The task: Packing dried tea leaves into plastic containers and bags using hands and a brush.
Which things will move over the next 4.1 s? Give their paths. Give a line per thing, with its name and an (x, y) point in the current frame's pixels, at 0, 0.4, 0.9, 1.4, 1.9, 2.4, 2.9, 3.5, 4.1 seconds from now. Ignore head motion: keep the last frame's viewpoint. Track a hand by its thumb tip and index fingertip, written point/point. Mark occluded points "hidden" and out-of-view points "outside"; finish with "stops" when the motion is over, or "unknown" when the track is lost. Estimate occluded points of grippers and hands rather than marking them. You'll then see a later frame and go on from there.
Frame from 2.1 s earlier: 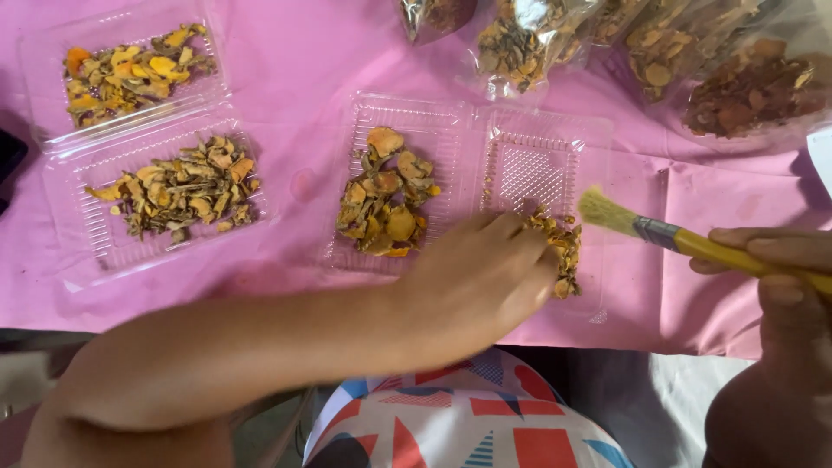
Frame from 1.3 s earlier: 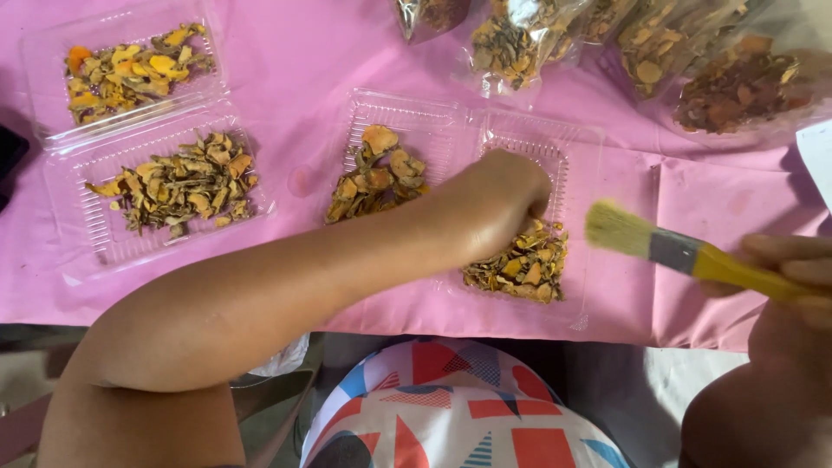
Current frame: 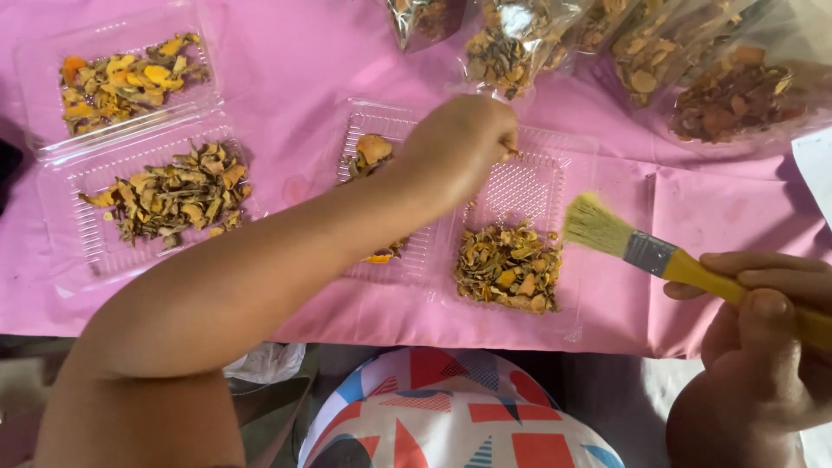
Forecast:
yellow-handled paintbrush: (689, 270) (698, 271) (652, 265) (642, 233) (634, 304) (661, 285) (691, 278) (685, 280) (681, 278)
pinch of dried tea pieces: hidden hidden hidden hidden (506, 222) (498, 168) hidden hidden hidden
left hand: (500, 143)/(484, 148) (532, 175)/(512, 216) (502, 244)/(500, 264) (497, 216)/(516, 232) (491, 236)/(520, 211) (491, 162)/(516, 151) (517, 161)/(511, 183) (497, 281)/(507, 291) (483, 266)/(499, 279)
right hand: (771, 282)/(739, 291) (776, 289)/(747, 294) (691, 270)/(688, 271) (669, 233)/(664, 229) (677, 310)/(670, 304) (717, 296)/(709, 291) (765, 296)/(738, 291) (747, 294)/(725, 291) (753, 293)/(725, 295)

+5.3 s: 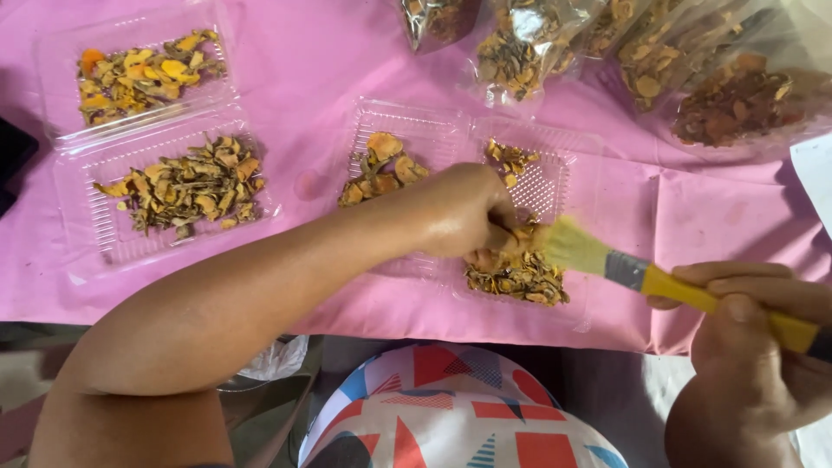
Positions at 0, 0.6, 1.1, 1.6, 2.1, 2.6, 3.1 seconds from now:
yellow-handled paintbrush: (670, 287) (646, 284) (711, 259) (694, 259) (698, 257) (690, 261) (691, 264)
pinch of dried tea pieces: (517, 239) (514, 227) (529, 216) (521, 143) hidden hidden hidden
left hand: (517, 255)/(518, 259) (519, 237)/(513, 246) (518, 226)/(518, 230) (506, 150)/(500, 161) (493, 196)/(501, 220) (493, 282)/(495, 294) (475, 264)/(490, 278)
right hand: (740, 295)/(726, 293) (690, 300)/(678, 286) (700, 236)/(741, 310) (766, 265)/(740, 266) (774, 272)/(749, 262) (757, 267)/(725, 266) (758, 273)/(737, 270)

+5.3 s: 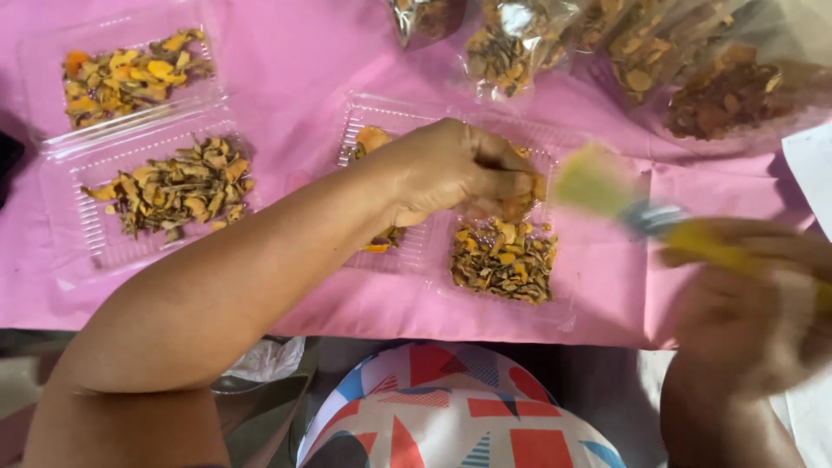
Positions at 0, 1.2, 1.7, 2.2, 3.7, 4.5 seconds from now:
yellow-handled paintbrush: (695, 237) (664, 260) (674, 263) (665, 295) (682, 289) (672, 283)
left hand: (528, 188)/(531, 192) (486, 250)/(501, 247) (477, 231)/(482, 251) (493, 245)/(501, 252) (511, 173)/(504, 191) (471, 258)/(480, 269)
right hand: (714, 230)/(730, 271) (699, 265)/(693, 258) (725, 276)/(709, 270) (705, 311)/(703, 305) (737, 299)/(725, 295) (714, 287)/(705, 284)

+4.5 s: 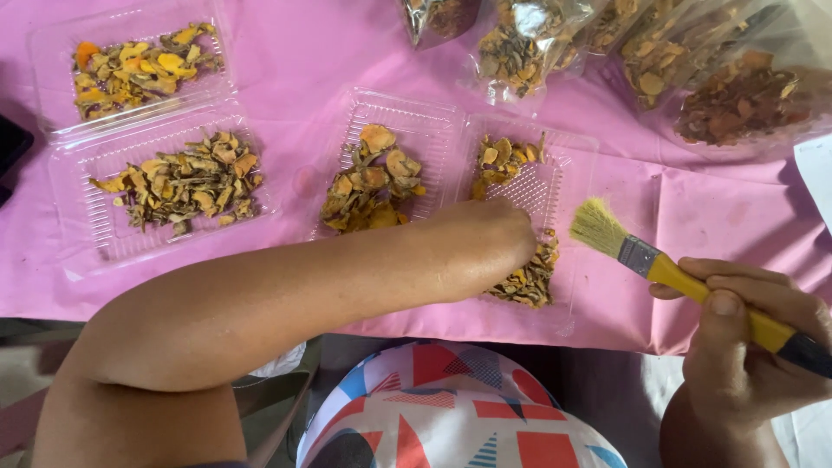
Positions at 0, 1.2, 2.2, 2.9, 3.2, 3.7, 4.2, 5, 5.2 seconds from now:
yellow-handled paintbrush: (684, 282) (638, 280) (647, 244) (647, 250) (688, 284) (643, 285) (678, 277) (645, 249) (643, 251)
pinch of dried tea pieces: hidden hidden hidden hidden (522, 225) (523, 202) hidden hidden hidden
left hand: (478, 254)/(486, 265) (512, 242)/(523, 232) (506, 244)/(491, 256) (505, 264)/(501, 244) (500, 232)/(533, 245) (525, 203)/(538, 187) (526, 157)/(502, 187) (469, 282)/(480, 280) (498, 273)/(496, 276)
right hand: (727, 287)/(717, 284) (679, 292)/(679, 284) (675, 244)/(663, 240) (675, 252)/(673, 251) (740, 306)/(714, 290) (682, 295)/(677, 283) (714, 280)/(713, 274) (671, 251)/(665, 246) (669, 253)/(664, 248)

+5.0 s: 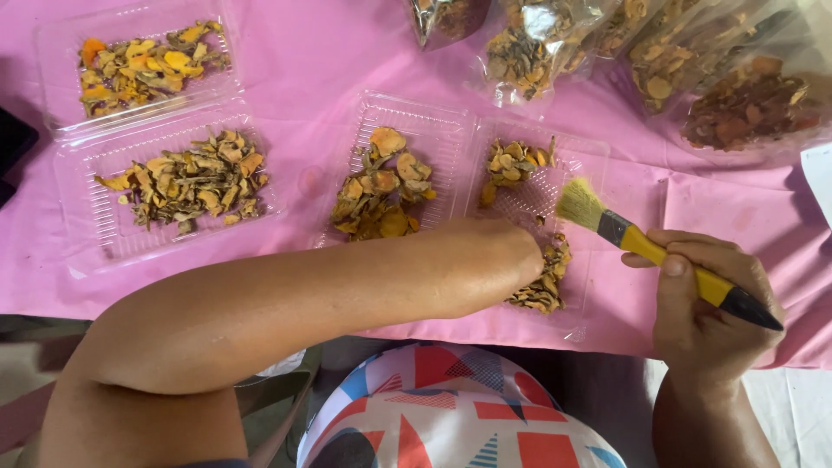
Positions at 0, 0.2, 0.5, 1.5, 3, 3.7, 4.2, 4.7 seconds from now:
yellow-handled paintbrush: (653, 251) (650, 252) (682, 271) (651, 295) (661, 243) (654, 245) (687, 256) (674, 303)
left hand: (473, 281)/(485, 280) (503, 273)/(501, 275) (484, 247)/(496, 262) (535, 208)/(544, 194) (518, 265)/(518, 278) (483, 273)/(496, 287) (493, 260)/(500, 275) (532, 240)/(541, 226)
right hand: (678, 253)/(672, 248) (676, 254)/(672, 249) (726, 282)/(712, 275) (698, 309)/(690, 298) (689, 243)/(684, 238) (682, 246)/(678, 242) (722, 261)/(712, 253) (715, 312)/(704, 302)

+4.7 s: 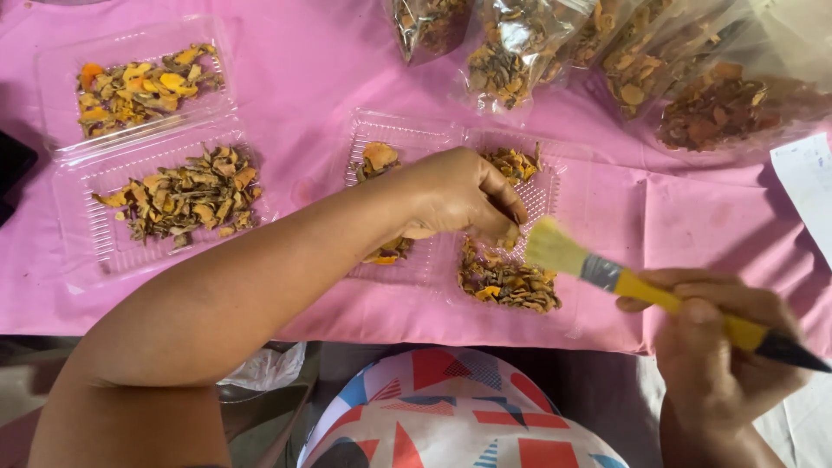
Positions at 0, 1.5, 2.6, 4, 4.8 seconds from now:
yellow-handled paintbrush: (653, 294) (648, 234) (662, 259) (646, 281) (625, 205)
pinch of dried tea pieces: hidden hidden (512, 239) (523, 184) hidden
left hand: (516, 240)/(524, 227) (491, 279)/(497, 295) (494, 248)/(511, 238) (519, 209)/(530, 169) (512, 161)/(498, 175)
right hand: (690, 300)/(681, 292) (677, 229)/(667, 229) (709, 270)/(694, 258) (701, 283)/(689, 288) (639, 207)/(642, 198)

